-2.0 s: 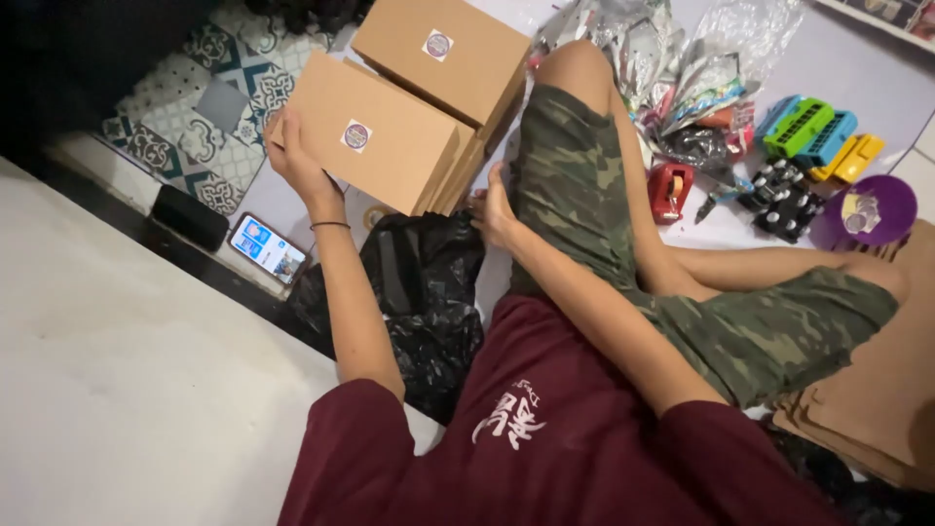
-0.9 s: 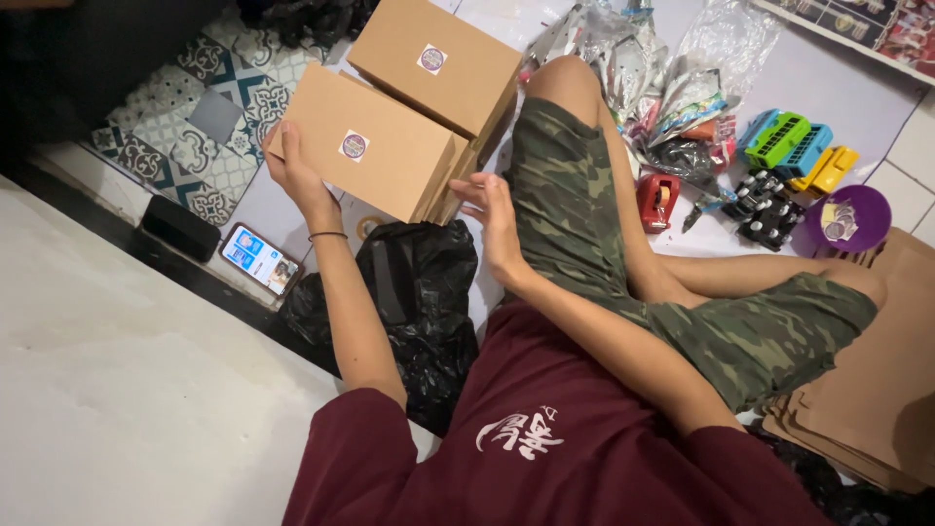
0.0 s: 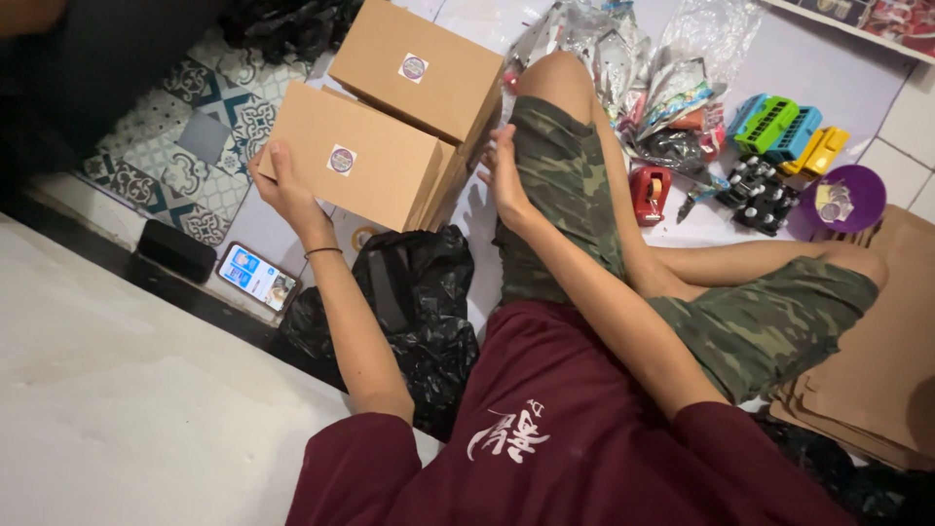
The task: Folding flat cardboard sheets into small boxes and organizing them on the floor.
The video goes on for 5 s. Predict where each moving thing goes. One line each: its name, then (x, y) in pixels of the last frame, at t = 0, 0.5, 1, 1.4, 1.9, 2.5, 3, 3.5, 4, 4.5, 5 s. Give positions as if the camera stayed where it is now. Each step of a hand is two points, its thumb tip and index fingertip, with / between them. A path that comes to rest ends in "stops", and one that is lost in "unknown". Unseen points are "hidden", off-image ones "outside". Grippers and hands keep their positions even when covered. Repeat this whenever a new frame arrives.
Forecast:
folded cardboard box with round sticker: (351, 158) (308, 157) stops
brown die-cut cardboard box sheet: (877, 343) (877, 343) (877, 343) (886, 335) (884, 332) (905, 346) (923, 344) (932, 370) (720, 252) (670, 224) (681, 221)
left hand: (274, 141)/(274, 145) (278, 142)/(243, 145) (649, 197)/(650, 191) (817, 417)/(829, 418) (788, 418)/(783, 410) (803, 426)/(848, 425) (795, 415)/(789, 414) (857, 424)/(884, 412) (687, 256)/(674, 250) (617, 209)/(630, 194) (644, 199)/(638, 191)
right hand: (515, 128)/(493, 130) (503, 146)/(476, 143) (816, 278)/(820, 270) (829, 401)/(841, 415) (852, 415)/(860, 426) (886, 421)/(898, 431) (926, 448)/(918, 447) outside/(928, 412) (623, 335)/(652, 298) (777, 288)/(771, 291) (701, 300)/(723, 289)

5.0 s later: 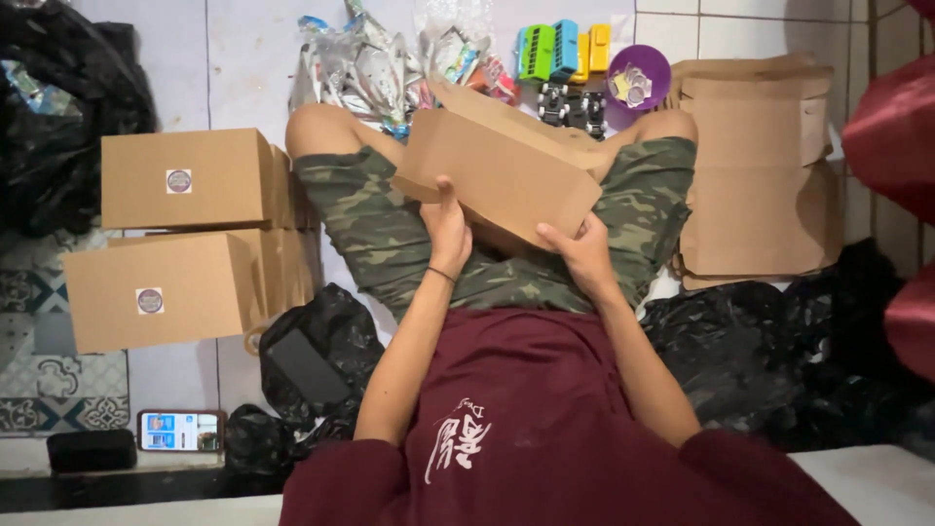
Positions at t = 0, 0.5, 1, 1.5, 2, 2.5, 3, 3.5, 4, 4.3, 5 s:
brown die-cut cardboard box sheet: (504, 164) (490, 156) (497, 151) (510, 155) (500, 157) (518, 184) (532, 203) (547, 192) (593, 166) (586, 166) (544, 167)
left hand: (435, 168)/(440, 161) (482, 174)/(462, 155) (495, 197)/(477, 169) (494, 212)/(484, 177) (489, 227)/(470, 186) (536, 298)/(512, 242) (398, 203)/(433, 181) (461, 218)/(450, 188) (466, 229)/(495, 203) (472, 236)/(486, 225) (371, 233)/(399, 182)
right hand: (541, 226)/(559, 204) (599, 210)/(602, 192) (540, 236)/(578, 229) (553, 240)/(578, 230) (603, 267)/(623, 220) (632, 206)/(606, 207) (657, 189)/(627, 198) (658, 198)/(646, 211) (695, 196)/(664, 202) (692, 196)/(662, 201) (586, 262)/(597, 234)

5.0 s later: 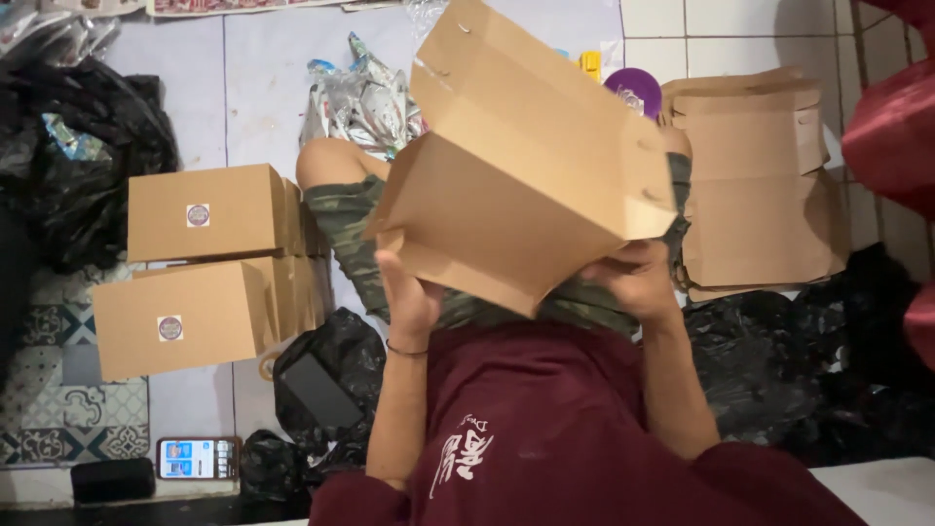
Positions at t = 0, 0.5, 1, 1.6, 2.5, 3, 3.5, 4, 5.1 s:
brown die-cut cardboard box sheet: (526, 183) (518, 190) (541, 242) (558, 231) (545, 253) (536, 282) (523, 255) (531, 263) (542, 272)
left hand: (372, 253)/(398, 205) (358, 263)/(406, 201) (361, 242)/(459, 197) (440, 249)/(467, 217) (455, 252)/(460, 248) (477, 259)/(493, 264) (468, 248)/(479, 255) (352, 255)/(425, 191) (454, 230)/(396, 174)
right hand: (582, 274)/(591, 246) (631, 227)/(597, 203) (600, 223)/(588, 211) (609, 233)/(605, 228) (581, 225)/(570, 242) (583, 226)/(620, 261) (610, 213)/(613, 188) (595, 214)/(604, 195) (633, 142)/(633, 164)

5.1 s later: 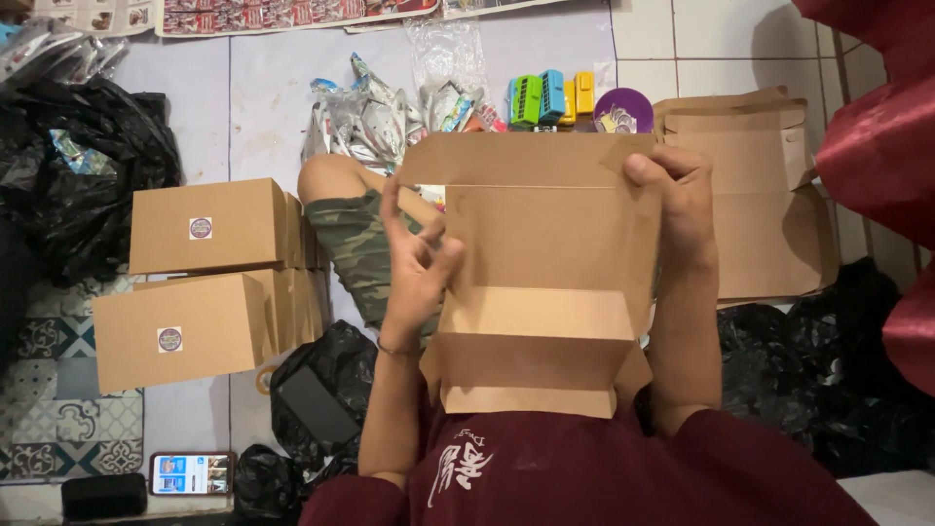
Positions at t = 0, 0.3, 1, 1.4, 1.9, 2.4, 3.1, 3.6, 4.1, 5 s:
brown die-cut cardboard box sheet: (538, 285) (536, 288) (522, 290) (505, 297) (500, 312) (477, 296) (490, 271) (480, 245) (490, 253) (544, 212)
left hand: (452, 243)/(395, 190) (391, 191)/(443, 179) (463, 227)/(447, 196) (461, 243)/(456, 236) (508, 272)/(514, 257) (419, 261)/(410, 255) (432, 230)/(420, 209) (383, 194)/(372, 170) (444, 206)/(427, 185) (511, 271)/(451, 207)
right hand: (625, 159)/(625, 180) (604, 173)/(626, 208) (620, 183)/(597, 191) (582, 245)/(577, 237) (508, 261)/(471, 238) (587, 224)/(562, 230) (586, 199)/(596, 168) (543, 297)/(562, 206) (531, 317)/(562, 234) (561, 267)/(612, 212)

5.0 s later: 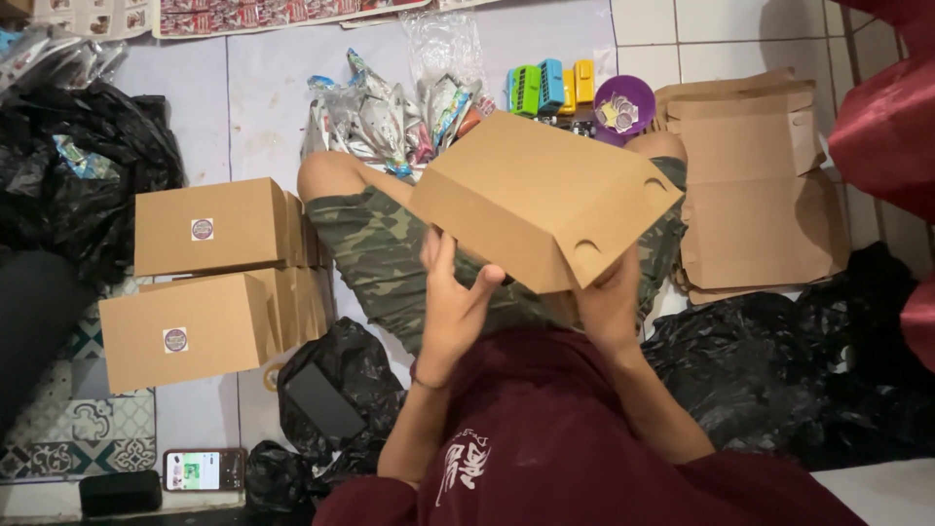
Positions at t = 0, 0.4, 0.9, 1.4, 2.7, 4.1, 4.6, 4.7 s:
brown die-cut cardboard box sheet: (544, 205) (488, 223) (472, 223) (470, 223) (454, 209) (454, 203) (449, 206) (445, 209)
left hand: (509, 265)/(450, 201) (463, 227)/(453, 189) (457, 221)/(451, 190) (465, 222)/(447, 185) (468, 219)/(442, 181) (497, 248)/(496, 235) (508, 249)/(500, 241) (507, 246)/(499, 238)
right hand: (562, 259)/(613, 203) (512, 280)/(581, 203) (551, 237)/(548, 222) (556, 214)/(544, 206) (528, 220)/(527, 217) (511, 247)/(516, 244) (518, 244)/(520, 240) (521, 237)/(522, 235)

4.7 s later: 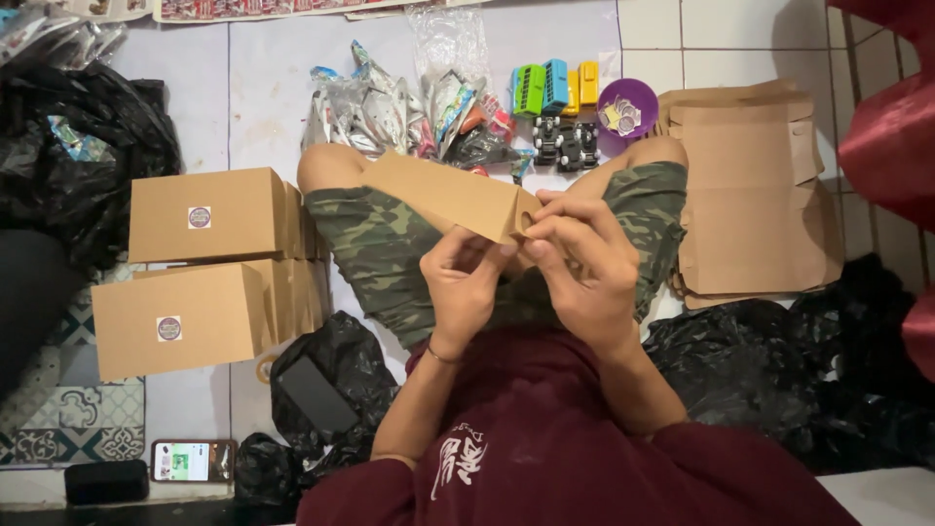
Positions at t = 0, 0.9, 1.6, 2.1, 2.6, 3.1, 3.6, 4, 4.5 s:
brown die-cut cardboard box sheet: (453, 200) (439, 255) (430, 243) (440, 178) (479, 199) (484, 174) (464, 167) (499, 156) (489, 162)
left hand: (513, 240)/(505, 231) (506, 253)/(502, 247) (515, 233)/(500, 212) (452, 246)/(479, 207) (511, 214)/(497, 201) (478, 164)/(462, 148) (572, 276)/(524, 214) (574, 227)/(556, 220) (531, 196)/(524, 187)
right hand: (531, 230)/(532, 228) (506, 275)/(526, 244) (532, 227)/(531, 223) (497, 245)/(492, 231) (506, 181)/(498, 190) (501, 243)/(539, 202) (519, 203)/(543, 202) (552, 180)/(573, 182) (556, 162)/(561, 174)

